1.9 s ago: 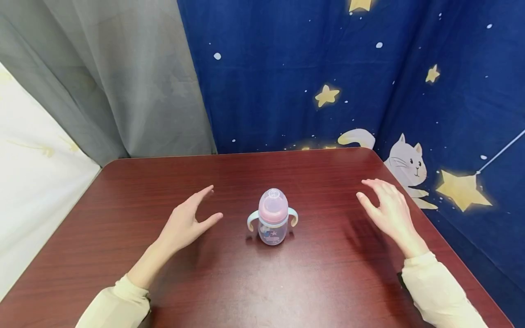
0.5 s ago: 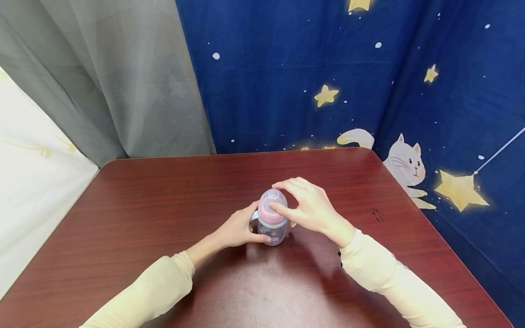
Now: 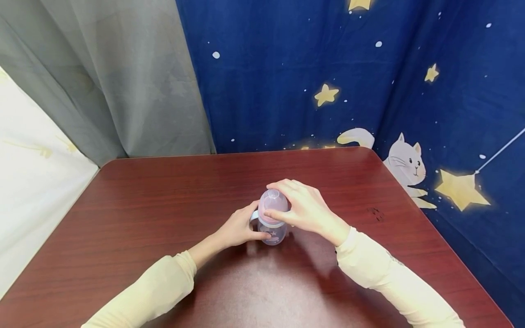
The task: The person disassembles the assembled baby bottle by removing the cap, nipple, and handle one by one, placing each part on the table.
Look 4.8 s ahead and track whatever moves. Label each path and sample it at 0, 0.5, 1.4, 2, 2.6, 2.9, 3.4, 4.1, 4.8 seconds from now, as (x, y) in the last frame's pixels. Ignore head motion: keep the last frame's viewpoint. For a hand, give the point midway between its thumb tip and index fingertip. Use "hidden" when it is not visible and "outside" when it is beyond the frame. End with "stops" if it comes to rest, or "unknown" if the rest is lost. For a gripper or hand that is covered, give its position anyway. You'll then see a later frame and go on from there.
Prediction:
clear baby bottle with blue handles: (272, 231) (271, 233) (258, 221) (257, 232) (261, 242) (261, 244) (252, 244) (236, 235) (233, 233)
translucent dome bottle cap: (273, 202) (276, 203) (294, 200) (296, 227) (304, 239) (307, 241) (323, 227) (346, 208) (376, 195)
nipple with pink collar and straw: (272, 213) (273, 214) (282, 208) (286, 228) (293, 239) (294, 241) (285, 241) (267, 229) (264, 227)
left hand: (265, 220) (264, 223) (260, 220) (259, 235) (262, 243) (260, 245) (249, 245) (235, 236) (232, 236)
right hand: (262, 201) (265, 202) (289, 202) (284, 231) (293, 241) (295, 245) unknown

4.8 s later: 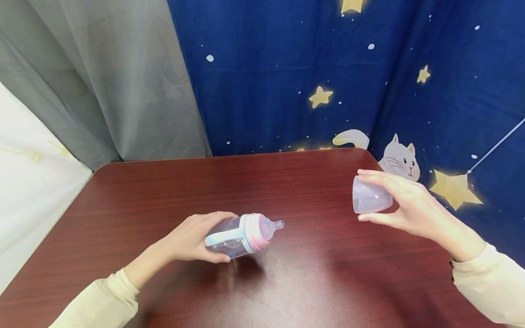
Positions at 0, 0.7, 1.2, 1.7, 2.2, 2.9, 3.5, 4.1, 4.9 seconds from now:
translucent dome bottle cap: (371, 196) (371, 201) (363, 207) (360, 215) (360, 220) (359, 224) (359, 228) stops
right hand: (358, 199) (362, 204) (356, 210) (354, 217) (352, 222) (351, 225) (351, 229) (348, 231) (348, 216)

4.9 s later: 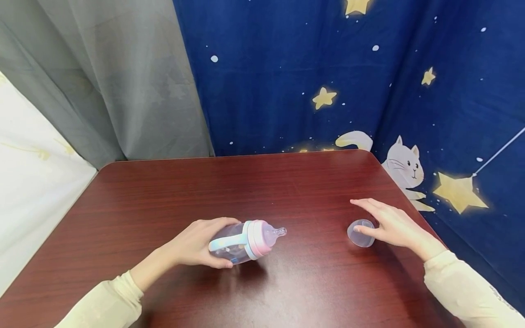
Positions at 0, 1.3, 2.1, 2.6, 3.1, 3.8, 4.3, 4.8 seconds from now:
clear baby bottle with blue handles: (232, 243) (242, 246) (245, 246) (247, 246) (249, 246) stops
nipple with pink collar and straw: (263, 237) (273, 241) (276, 242) (278, 242) (280, 243) stops
left hand: (231, 245) (241, 247) (243, 246) (245, 248) (247, 246) (250, 244) unknown
right hand: (351, 218) (272, 235) (264, 243) (265, 244) (269, 247) (272, 236) (271, 239) (270, 242)

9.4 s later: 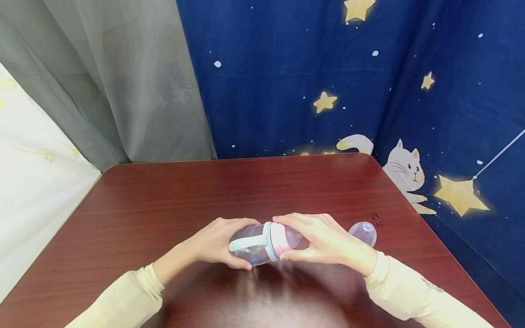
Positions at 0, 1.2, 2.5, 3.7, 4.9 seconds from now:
nipple with pink collar and straw: (284, 238) (286, 243) (287, 240) (289, 244) (295, 239)
right hand: (273, 238) (276, 246) (276, 239) (281, 251) (286, 247)

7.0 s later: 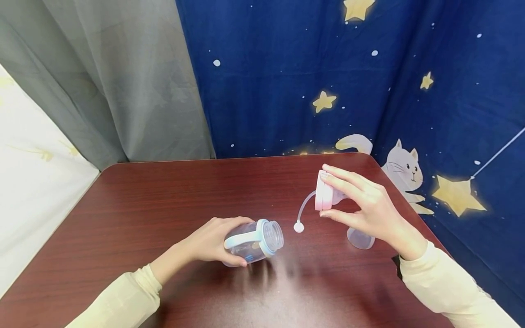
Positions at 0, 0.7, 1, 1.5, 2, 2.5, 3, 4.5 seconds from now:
nipple with pink collar and straw: (327, 191) (333, 201) (331, 207) (326, 217) (327, 225) (330, 233) (331, 239) (329, 241)
right hand: (319, 197) (325, 206) (323, 212) (318, 220) (318, 228) (320, 236) stops

